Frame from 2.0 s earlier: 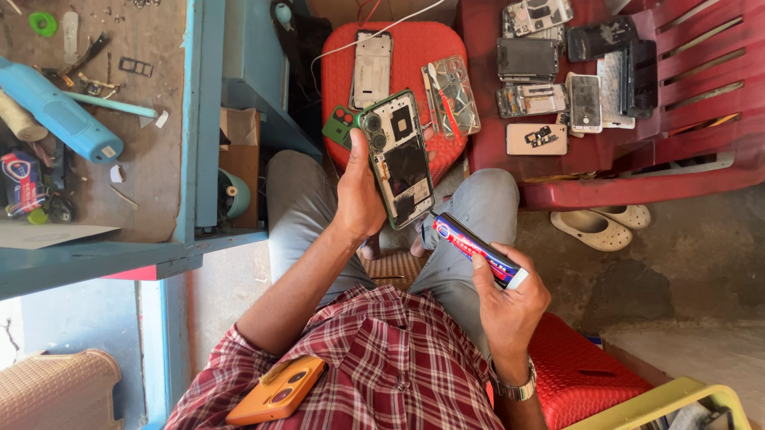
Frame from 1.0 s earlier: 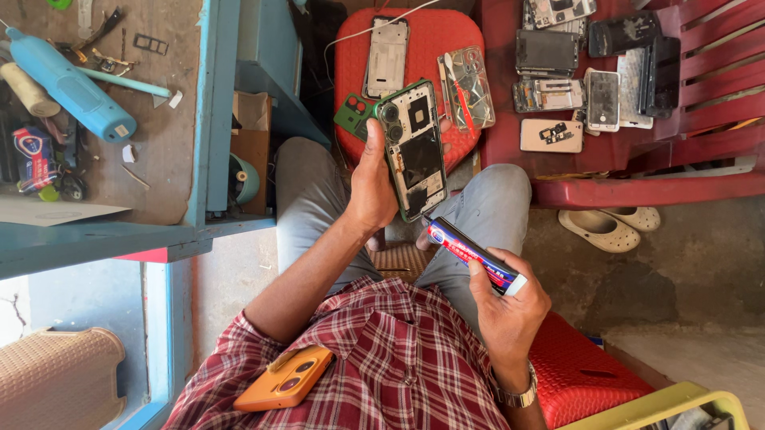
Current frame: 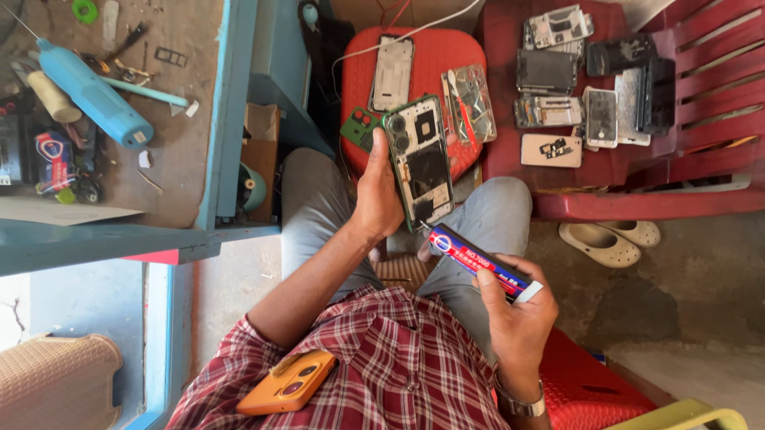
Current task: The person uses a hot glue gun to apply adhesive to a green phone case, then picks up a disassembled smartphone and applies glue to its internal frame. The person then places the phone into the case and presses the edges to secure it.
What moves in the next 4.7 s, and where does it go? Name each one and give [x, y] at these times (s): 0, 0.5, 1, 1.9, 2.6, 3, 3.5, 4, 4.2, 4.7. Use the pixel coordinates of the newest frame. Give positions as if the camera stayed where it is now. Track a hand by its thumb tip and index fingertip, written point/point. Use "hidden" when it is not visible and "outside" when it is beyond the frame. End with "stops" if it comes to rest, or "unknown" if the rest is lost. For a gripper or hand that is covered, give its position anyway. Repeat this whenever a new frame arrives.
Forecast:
disassembled green-framed smartphone: [421, 162] [424, 163] [427, 187] [426, 169] [421, 170] [418, 167] [414, 169] stops
red and blue glue tube: [480, 262] [469, 203] [464, 193] [463, 209] [463, 227] [465, 240] [465, 258] [468, 272] [468, 274] [479, 272]
left hand: [373, 132]/[431, 120] [377, 141]/[437, 132] [382, 147]/[440, 139] [377, 144]/[436, 135] [375, 140]/[434, 128] [373, 137]/[431, 125] [368, 137]/[423, 119] stops
right hand: [483, 271]/[497, 257] [471, 214]/[486, 192] [465, 203]/[480, 181] [464, 218]/[477, 198] [464, 236]/[478, 216] [464, 248]/[478, 230] [465, 266]/[475, 248] [465, 281]/[479, 261] [466, 283]/[480, 264] [477, 280]/[490, 262]

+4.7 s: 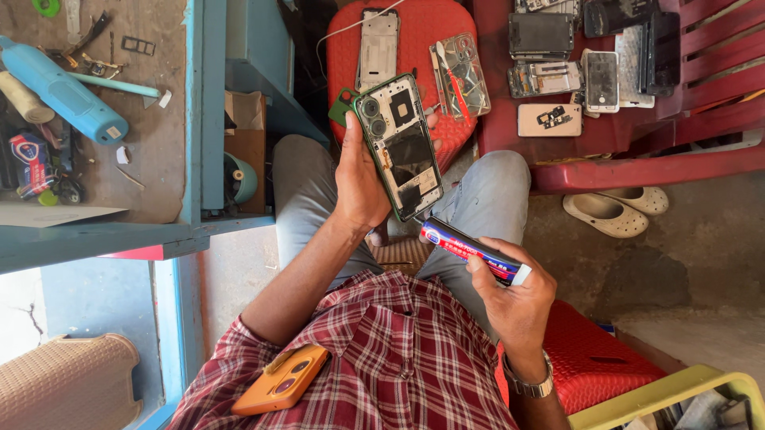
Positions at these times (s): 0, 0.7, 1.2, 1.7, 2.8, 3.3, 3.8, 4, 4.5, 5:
disassembled green-framed smartphone: [398, 147] [397, 146] [395, 147] [398, 139] [400, 144] [397, 146] [371, 198] [373, 219] [404, 222] [395, 213]
red and blue glue tube: [473, 251] [498, 239] [515, 236] [494, 232] [478, 242] [497, 245] [560, 258] [555, 265] [551, 240] [455, 128]
left hand: [346, 116]/[406, 96] [342, 113]/[403, 94] [339, 108]/[403, 88] [335, 96]/[396, 77] [338, 97]/[412, 84] [338, 99]/[411, 87] [377, 145]/[402, 173] [404, 181]/[409, 198] [452, 205]/[425, 193] [448, 151]/[461, 110]
right hand: [472, 258]/[484, 239] [497, 244]/[508, 227] [519, 246]/[525, 228] [522, 243]/[509, 228] [469, 258]/[480, 235] [486, 263]/[495, 237] [559, 287]/[526, 253] [553, 288]/[521, 252] [532, 252]/[527, 226] [438, 161]/[434, 146]

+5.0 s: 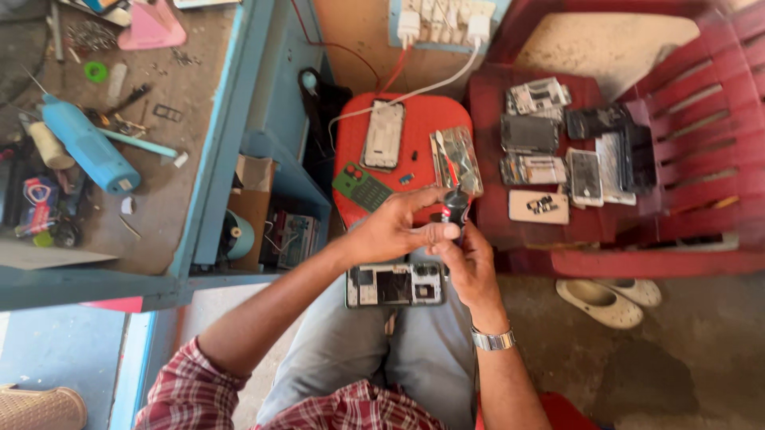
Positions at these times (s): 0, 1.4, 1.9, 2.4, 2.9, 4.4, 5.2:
red and blue glue tube: [454, 213] [361, 217] [362, 234] [364, 239] [364, 243] stops
small black glue cap: [415, 155] [402, 203] [405, 227] [406, 231] stops
left hand: [447, 235]/[461, 199] [380, 237]/[368, 188] [380, 256]/[369, 206] [381, 259]/[371, 210] [382, 260]/[369, 213] stops
right hand: [438, 239]/[434, 224] [419, 196]/[410, 193] [420, 220]/[412, 215] [420, 223]/[412, 217] [420, 219]/[415, 215] [416, 227]/[414, 216] [422, 219]/[420, 218]

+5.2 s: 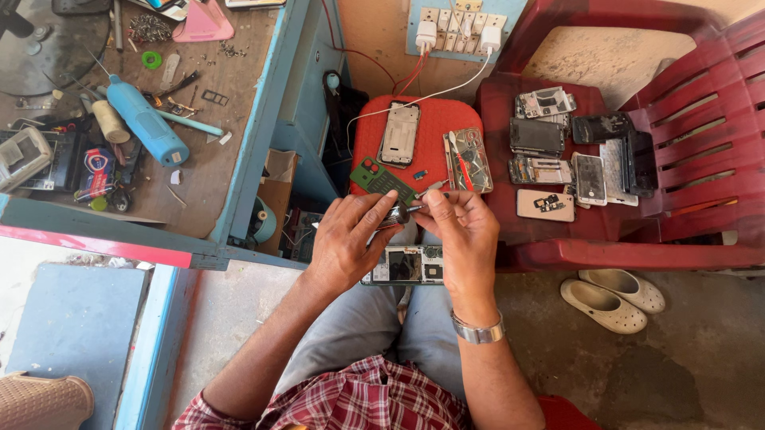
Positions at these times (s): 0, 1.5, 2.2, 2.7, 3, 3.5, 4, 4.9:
red and blue glue tube: [382, 219] [386, 220] [384, 221] [401, 177] [441, 143] [433, 143] stops
green phone back cover: [382, 182] [382, 182] [382, 182] [382, 182] [382, 182] [390, 182] [382, 142] [419, 212]
small black glue cap: [422, 208] [420, 212] [402, 164] [392, 136] [431, 113] [426, 123] stops
left hand: [399, 230]/[393, 190] [400, 238]/[398, 191] [400, 234]/[397, 193] [402, 170]/[408, 150] [387, 153]/[370, 130] [365, 183]/[354, 182] [338, 153]/[338, 154] [398, 206]/[413, 210]
right hand: [436, 196]/[434, 197] [437, 207]/[432, 202] [419, 213]/[421, 207] [396, 221]/[410, 181] [435, 167]/[440, 172] [435, 166]/[444, 149] [424, 167]/[433, 147] [476, 249]/[458, 224]

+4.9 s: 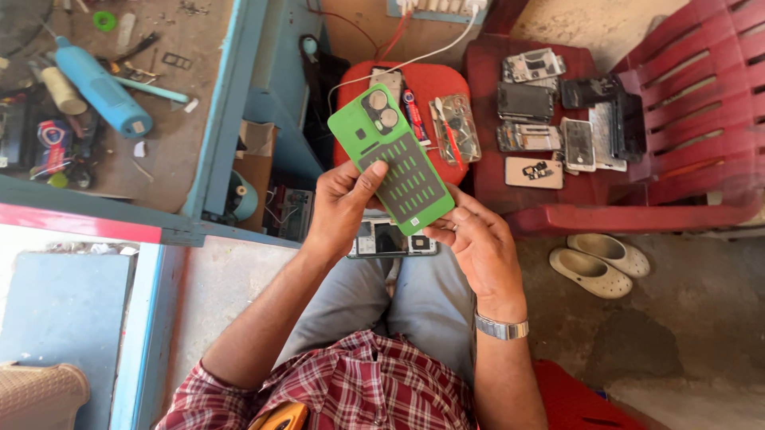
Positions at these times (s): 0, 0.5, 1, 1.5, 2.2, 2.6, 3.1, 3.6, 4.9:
green phone back cover: [391, 159] [405, 166] [482, 260] [425, 306] [393, 231] [383, 226] stops
left hand: [377, 167]/[393, 172] [388, 176]/[405, 178] [460, 277]/[483, 247] [400, 344]/[411, 271] [353, 281]/[333, 203] [357, 272]/[339, 199] stops
right hand: [459, 209]/[440, 185] [504, 218]/[505, 203] [502, 299]/[524, 243] [457, 349]/[460, 284] [439, 262]/[433, 212] [436, 260]/[427, 210] [436, 260]/[427, 211] [435, 258]/[427, 211] [445, 233]/[452, 196]

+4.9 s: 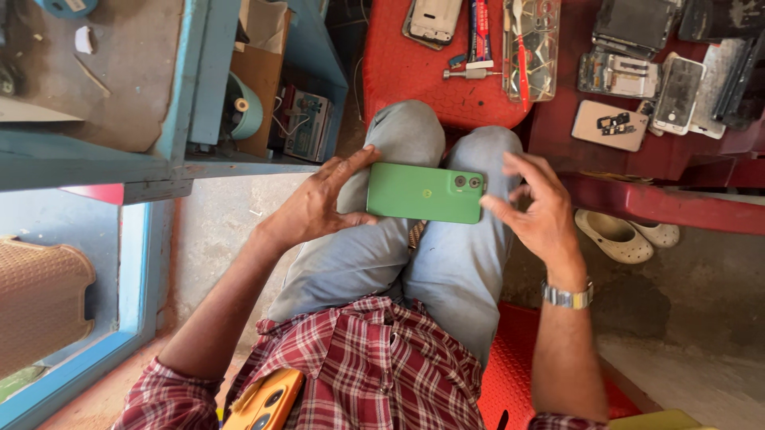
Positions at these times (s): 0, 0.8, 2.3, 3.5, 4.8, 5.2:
disassembled green-framed smartphone: [426, 195] [429, 210] [397, 273] [400, 286] [399, 268] [397, 272]
green phone back cover: [426, 193] [427, 208] [395, 269] [397, 282] [395, 264] [394, 268]
left hand: [373, 227]/[368, 143] [376, 206]/[368, 184] [431, 245]/[441, 237] [435, 249]/[436, 250] [418, 255]/[432, 240] [420, 262]/[433, 245]
right hand: [485, 201]/[506, 156] [482, 218]/[477, 213] [447, 263]/[448, 264] [446, 263]/[443, 266] [453, 261]/[444, 243] [451, 246]/[445, 239]

